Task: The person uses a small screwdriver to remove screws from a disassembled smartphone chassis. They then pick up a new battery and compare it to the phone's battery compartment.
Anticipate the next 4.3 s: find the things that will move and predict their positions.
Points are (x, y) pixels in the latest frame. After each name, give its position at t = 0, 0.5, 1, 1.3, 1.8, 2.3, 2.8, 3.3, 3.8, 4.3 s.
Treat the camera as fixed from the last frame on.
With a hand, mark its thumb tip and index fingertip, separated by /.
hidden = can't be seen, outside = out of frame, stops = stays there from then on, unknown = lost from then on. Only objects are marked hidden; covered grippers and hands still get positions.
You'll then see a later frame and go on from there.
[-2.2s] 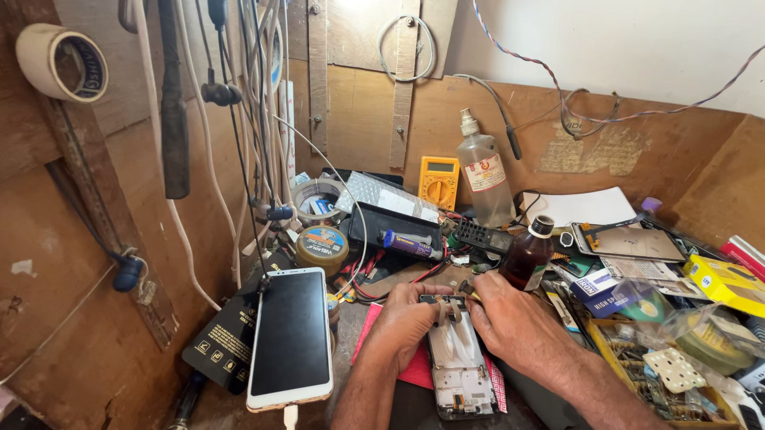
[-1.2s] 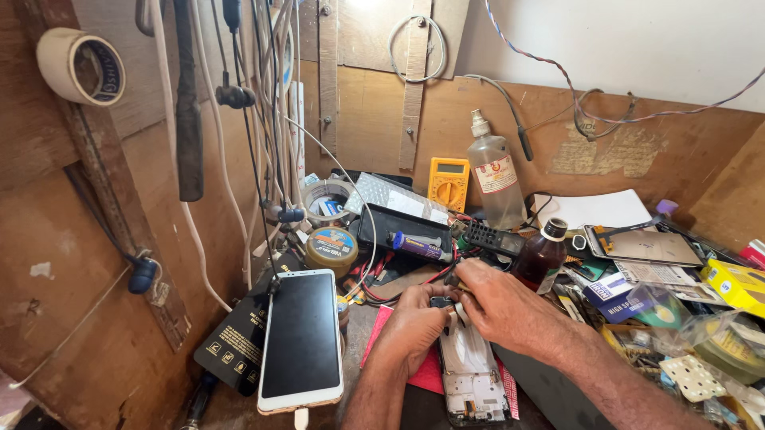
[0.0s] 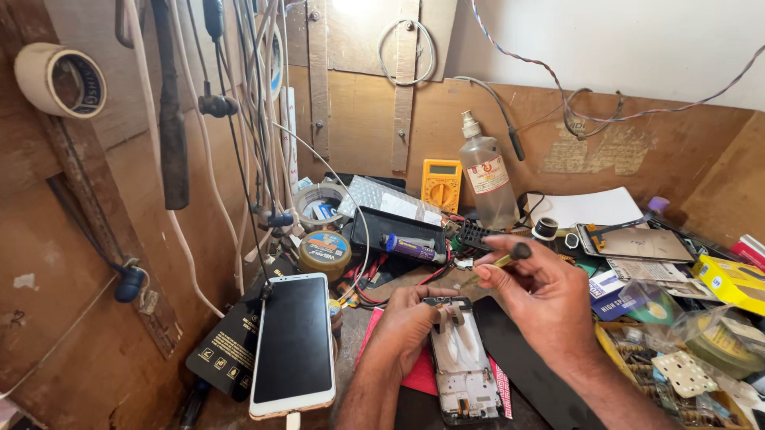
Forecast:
small yellow screwdriver with black cap: (496, 264) (481, 280) (477, 283) (475, 284) (475, 280) (484, 278) (487, 280) (495, 282) (493, 282) (484, 283)
right hand: (485, 270)/(488, 241) (476, 286)/(483, 250) (472, 290)/(479, 258) (470, 290)/(477, 257) (470, 284)/(476, 250) (477, 283)/(487, 252) (480, 285)/(491, 254) (490, 288)/(502, 253) (489, 286)/(499, 253) (480, 289)/(489, 256)

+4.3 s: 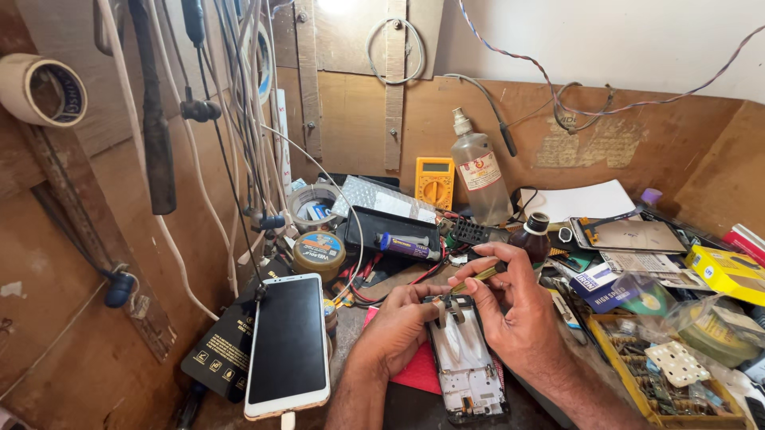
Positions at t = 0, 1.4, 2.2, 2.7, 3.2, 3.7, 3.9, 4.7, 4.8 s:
small yellow screwdriver with black cap: (475, 278) (458, 271) (470, 261) (473, 272) (474, 275) (475, 275) (482, 274) (554, 291) (552, 292)
left hand: (443, 310)/(454, 291) (444, 306)/(450, 292) (442, 307)/(447, 289) (443, 307)/(447, 289) (443, 310)/(452, 292) (445, 309)/(453, 293) (445, 310)/(454, 292) (442, 293)/(455, 294) (433, 287)/(455, 293)
right hand: (470, 285)/(478, 251) (444, 272)/(457, 251) (469, 258)/(470, 232) (468, 272)/(476, 244) (471, 274)/(478, 246) (470, 274)/(478, 248) (480, 270)/(486, 245) (551, 283)/(567, 264) (551, 286)/(566, 267)

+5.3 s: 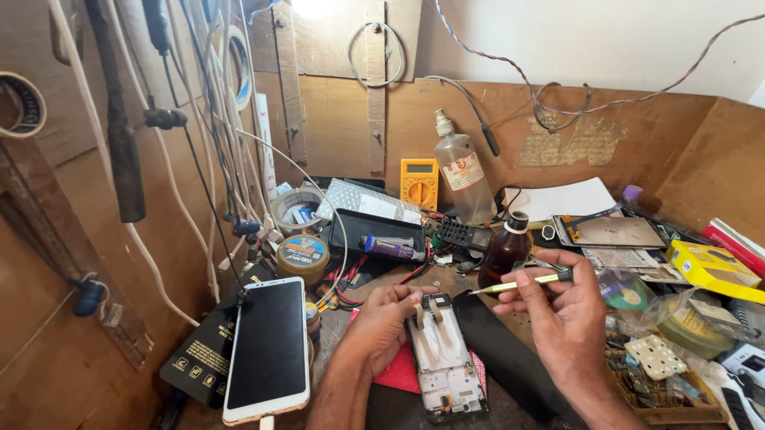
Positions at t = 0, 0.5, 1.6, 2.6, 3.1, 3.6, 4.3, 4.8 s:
small yellow screwdriver with black cap: (522, 283) (494, 275) (463, 285) (543, 286) (560, 276) (535, 309) (527, 315) (509, 286)
left hand: (422, 294)/(436, 290) (421, 312)/(429, 291) (424, 310)/(436, 291) (421, 309)/(435, 290) (421, 310)/(435, 291) (429, 305)/(431, 290) (420, 300)/(433, 292) (419, 299)/(428, 287)
right hand: (522, 275)/(537, 256) (493, 265)/(505, 247) (458, 283)/(468, 260) (534, 284)/(553, 258) (541, 286)/(539, 279) (520, 329)/(532, 327) (512, 330)/(526, 323) (494, 298)/(503, 301)

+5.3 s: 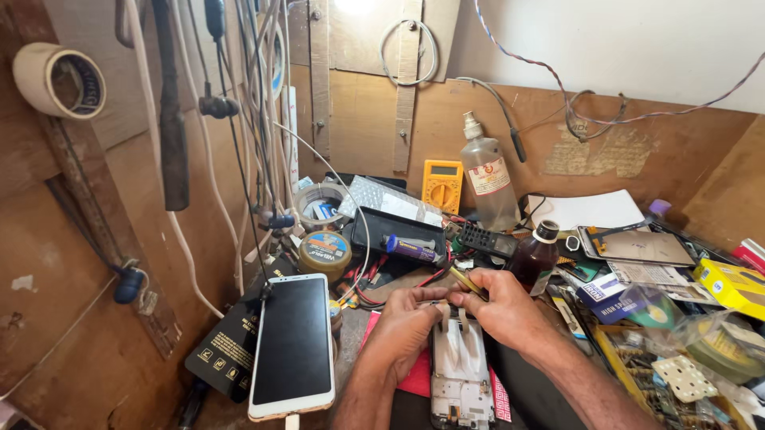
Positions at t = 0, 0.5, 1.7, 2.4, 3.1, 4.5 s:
small yellow screwdriver with black cap: (467, 282) (466, 285) (471, 282) (458, 286) (510, 246) (472, 282)
right hand: (453, 297)/(454, 300) (459, 302)/(454, 304) (452, 299)/(452, 300) (455, 305)/(463, 298) (504, 260)/(492, 257) (474, 285)/(490, 243)

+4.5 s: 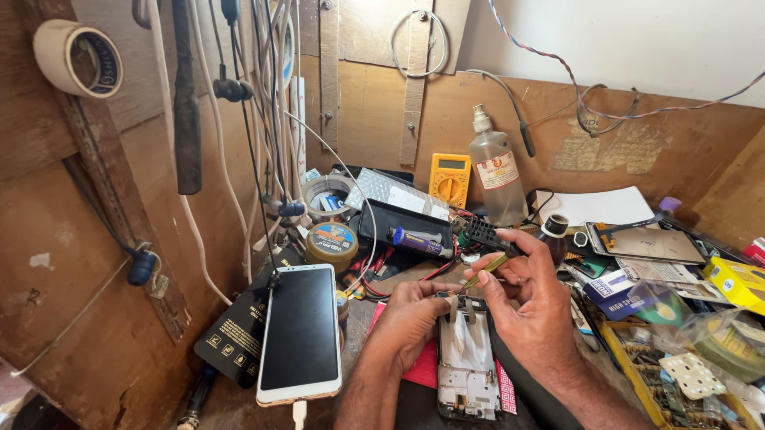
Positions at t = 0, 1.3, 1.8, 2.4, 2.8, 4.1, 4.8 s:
right hand: (483, 277)/(501, 235) (478, 268)/(497, 253) (480, 277)/(491, 265) (475, 275)/(488, 257) (474, 277)/(479, 257) (470, 273)/(480, 261) (469, 277)/(475, 253)

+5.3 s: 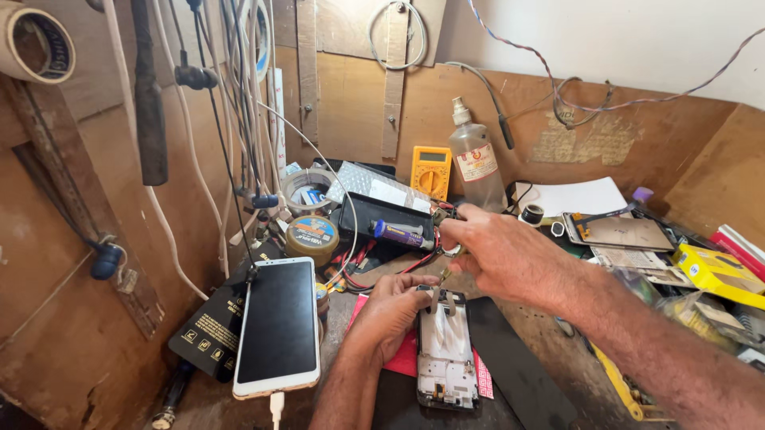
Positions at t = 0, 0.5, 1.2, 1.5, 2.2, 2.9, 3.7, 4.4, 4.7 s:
left hand: (432, 299)/(438, 282) (433, 300)/(438, 282) (433, 300)/(439, 282) (434, 299)/(437, 282) (435, 298)/(439, 282) (419, 278)/(432, 283) (427, 285)/(434, 280) stops
right hand: (453, 270)/(448, 247) (457, 272)/(457, 253) (454, 269)/(459, 254) (455, 275)/(455, 251) (451, 269)/(451, 255) (453, 272)/(453, 260) (450, 275)/(445, 259) (445, 276)/(451, 263) (461, 278)/(455, 265)

